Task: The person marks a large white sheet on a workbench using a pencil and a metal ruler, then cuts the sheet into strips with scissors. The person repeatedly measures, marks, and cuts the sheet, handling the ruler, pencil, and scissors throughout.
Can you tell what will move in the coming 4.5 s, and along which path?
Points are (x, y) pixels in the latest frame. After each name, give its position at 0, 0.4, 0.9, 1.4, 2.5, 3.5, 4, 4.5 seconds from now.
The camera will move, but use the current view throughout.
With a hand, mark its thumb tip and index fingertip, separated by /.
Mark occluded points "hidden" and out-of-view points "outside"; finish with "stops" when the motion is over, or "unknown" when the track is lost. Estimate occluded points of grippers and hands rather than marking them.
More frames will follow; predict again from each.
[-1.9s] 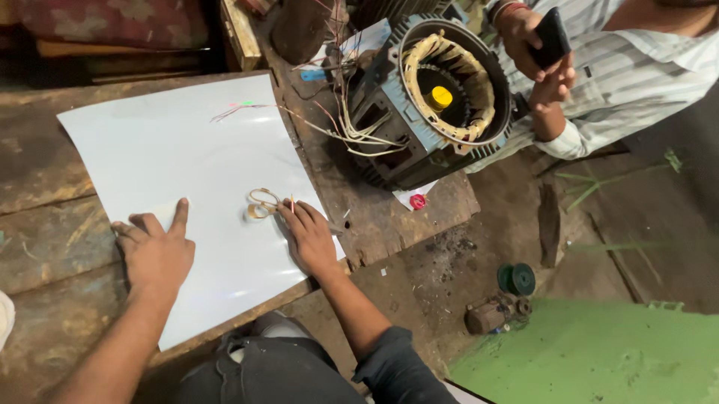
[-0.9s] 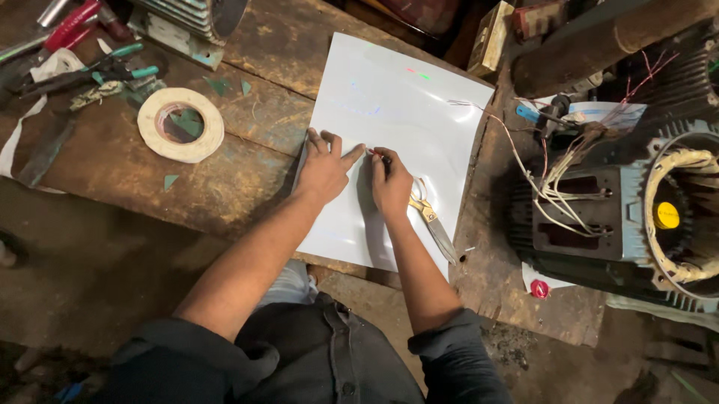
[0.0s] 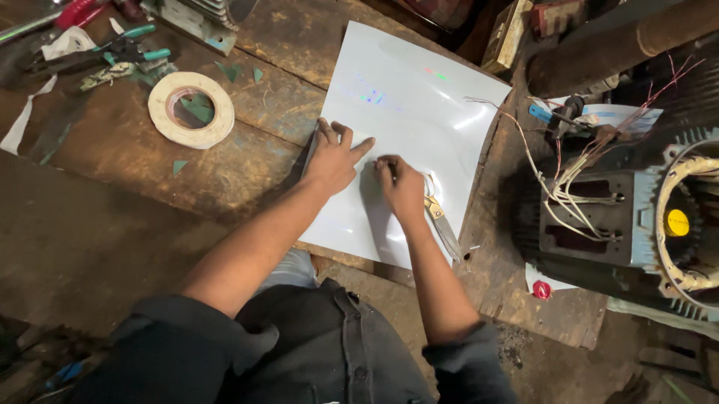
red pencil: (382, 162) (398, 276) (383, 270) (388, 268) (397, 276) (396, 283) (411, 277) (412, 285)
small white template strip: hidden hidden (336, 271) (344, 269) (374, 275) (376, 279) hidden hidden
left hand: (352, 165)/(377, 136) (340, 291)/(346, 262) (320, 297)/(321, 266) (320, 290)/(326, 260) (351, 293)/(369, 262) (357, 284)/(377, 262) (357, 306)/(372, 287) (320, 284)/(323, 272)
right hand: (384, 163)/(384, 159) (400, 279)/(398, 272) (384, 275)/(383, 266) (389, 273)/(387, 264) (400, 281)/(397, 271) (398, 287)/(397, 279) (418, 280)/(414, 273) (406, 285)/(408, 281)

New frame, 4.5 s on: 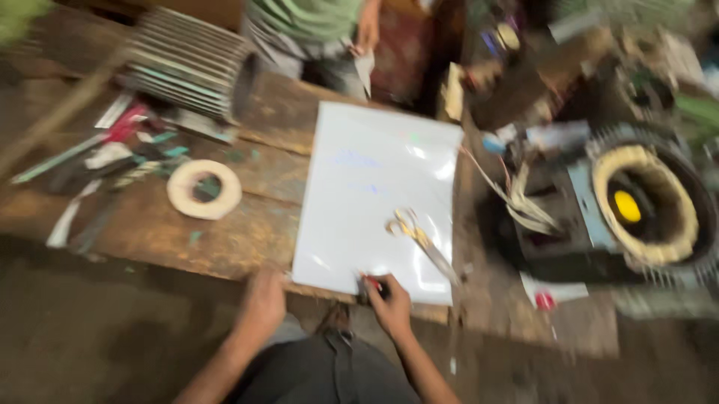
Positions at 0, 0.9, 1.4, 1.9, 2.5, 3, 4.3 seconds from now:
large white sheet: (380, 202) (360, 202) (382, 191) (337, 195) (312, 193) (364, 200) (364, 200)
red pencil: (374, 283) (335, 267) (314, 247) (310, 249) (304, 252) (345, 245) hidden
small white template strip: hidden hidden (236, 246) (249, 243) (264, 240) (303, 239) hidden
left hand: (280, 284)/(282, 271) (268, 286)/(291, 255) (238, 257)/(242, 227) (221, 249)/(222, 221) (268, 246)/(274, 214) (306, 244)/(312, 217) (320, 244)/(325, 230)
right hand: (368, 283)/(371, 280) (335, 271)/(340, 265) (312, 252)/(318, 248) (279, 271)/(282, 258) (307, 259)/(314, 252) (347, 254)/(354, 241) (541, 301)/(535, 299)

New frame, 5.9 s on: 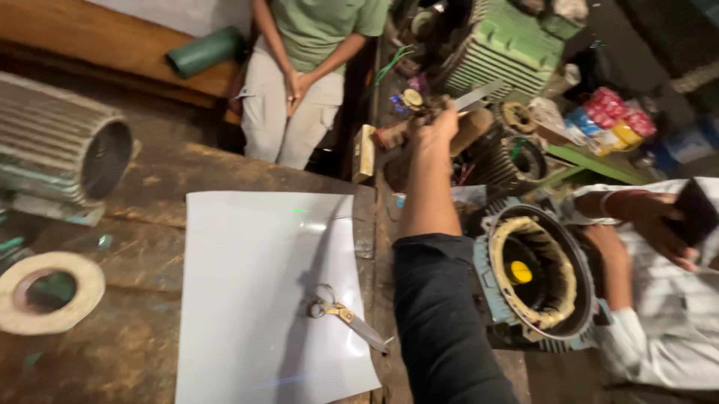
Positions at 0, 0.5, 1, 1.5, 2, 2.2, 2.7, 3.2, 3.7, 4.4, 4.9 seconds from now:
large white sheet: (275, 301) (275, 301) (275, 301) (271, 317) (269, 317) stops
red pencil: hidden (271, 342) (276, 351) (244, 392) (239, 397) (240, 396) (241, 393) (243, 397) (242, 397) (240, 396) (253, 384)
metal ruler: (472, 97) (238, 278) (228, 330) (226, 336) (229, 296) (230, 295) (231, 292) (230, 295) (230, 294) (229, 292) (232, 289)
small white template strip: hidden (151, 388) (178, 347) (200, 314) (218, 286) stops
right hand: (456, 84)/(443, 91) (252, 339)/(240, 343) (273, 357)/(275, 348) (241, 395)/(253, 385) (239, 399)/(250, 389) (239, 398)/(250, 389) (240, 395)/(252, 387) (242, 398)/(252, 391) (242, 397)/(252, 390) (241, 396)/(250, 388) (247, 388)/(253, 377)

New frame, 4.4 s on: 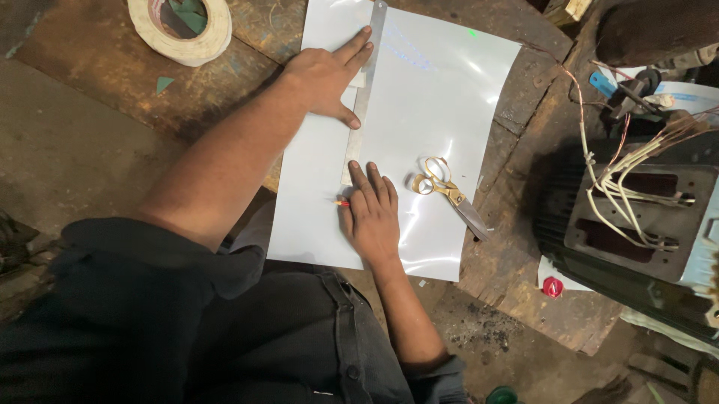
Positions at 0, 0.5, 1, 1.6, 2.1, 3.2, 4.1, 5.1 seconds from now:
large white sheet: (384, 140) (384, 140) (384, 140) (384, 140) (384, 140) (384, 140) (378, 100) (380, 104)
red pencil: (344, 203) (362, 198) (388, 149) (367, 146) (391, 4) (349, 177) (348, 219) (351, 220)
metal ruler: (364, 94) (365, 95) (367, 94) (367, 94) (367, 93) (356, 103) (344, 129) (347, 128)
small white template strip: (357, 81) (357, 81) (357, 81) (357, 81) hidden (348, 90) (331, 122) (338, 124)
left hand: (347, 130)/(363, 41) (349, 130)/(364, 41) (349, 133)/(365, 42) (351, 131)/(366, 40) (354, 126)/(362, 42) (339, 140)/(351, 50) (332, 169)/(339, 82) (332, 174)/(340, 83)
right hand: (344, 203)/(354, 201) (356, 198)/(363, 192) (392, 159)/(393, 144) (373, 159)/(372, 138) (388, 18)/(392, 6) (357, 179)/(365, 170) (335, 221)/(361, 216) (338, 219)/(362, 216)

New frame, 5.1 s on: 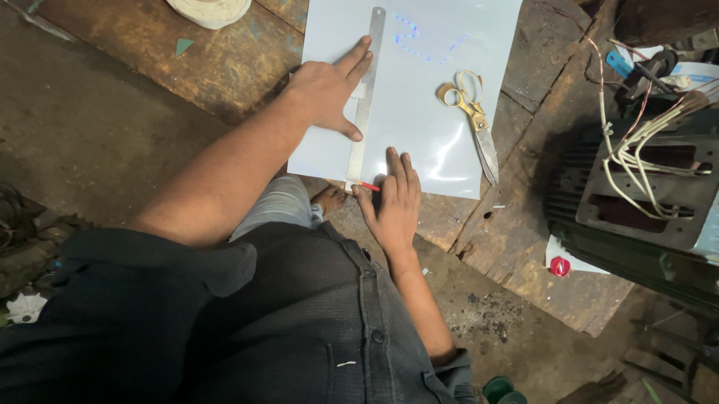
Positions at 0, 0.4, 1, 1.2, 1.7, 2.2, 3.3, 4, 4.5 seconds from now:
large white sheet: (402, 70) (402, 70) (402, 70) (402, 70) (402, 70) (402, 70) (402, 70) (353, 50) (350, 45)
red pencil: (370, 187) (369, 187) (375, 135) (369, 164) (369, 153) hidden (333, 167) (324, 123) (324, 113)
metal ruler: (365, 100) (366, 99) (368, 97) (369, 99) (370, 97) (369, 99) (278, 27) stops
small white template strip: (358, 91) (358, 91) (358, 91) hidden hidden hidden (366, 85) (353, 17) outside
left hand: (351, 143)/(362, 52) (352, 144)/(363, 51) (352, 144)/(363, 50) (354, 143)/(365, 52) (353, 143)/(363, 51) (351, 141)/(362, 55) (362, 94)/(368, 81) (363, 62)/(364, 28) outside
right hand: (357, 187)/(380, 185) (357, 187)/(381, 185) (383, 158)/(383, 136) (370, 181)/(369, 158) (368, 167)/(370, 150) (385, 67)/(385, 53) (344, 176)/(354, 168) (333, 129)/(339, 122) (333, 121)/(337, 116)

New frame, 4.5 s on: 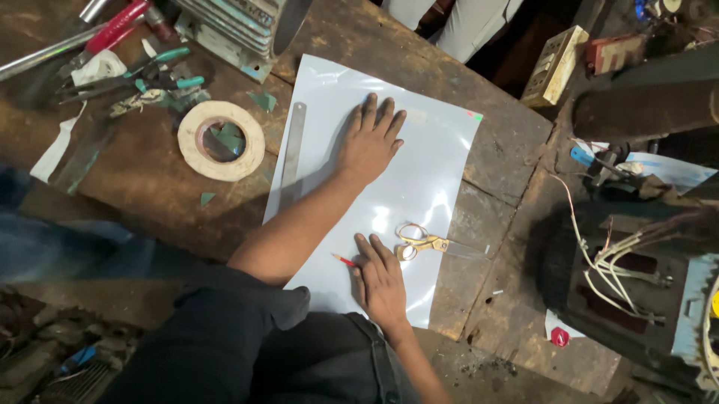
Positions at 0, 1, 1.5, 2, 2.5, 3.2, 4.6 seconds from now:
large white sheet: (362, 193) (364, 187) (364, 187) (364, 187) (364, 187) (369, 171) (369, 170)
red pencil: (347, 261) (380, 231) (440, 116) (436, 107) (410, 165) (376, 241) (386, 234)
small white template strip: (404, 114) (407, 105) (411, 108) (411, 108) (401, 134) (386, 175) (383, 178)
left hand: (403, 140)/(404, 107) (401, 130)/(400, 97) (406, 134)/(420, 98) (405, 136)/(421, 97) (395, 146)/(411, 110) (377, 205)/(379, 169) (377, 203)/(383, 169)
right hand: (356, 268)/(359, 262) (390, 235)/(390, 230) (444, 121)/(445, 110) (441, 112)/(438, 106) (431, 165)/(432, 159) (379, 252)/(379, 240) (388, 243)/(390, 231)

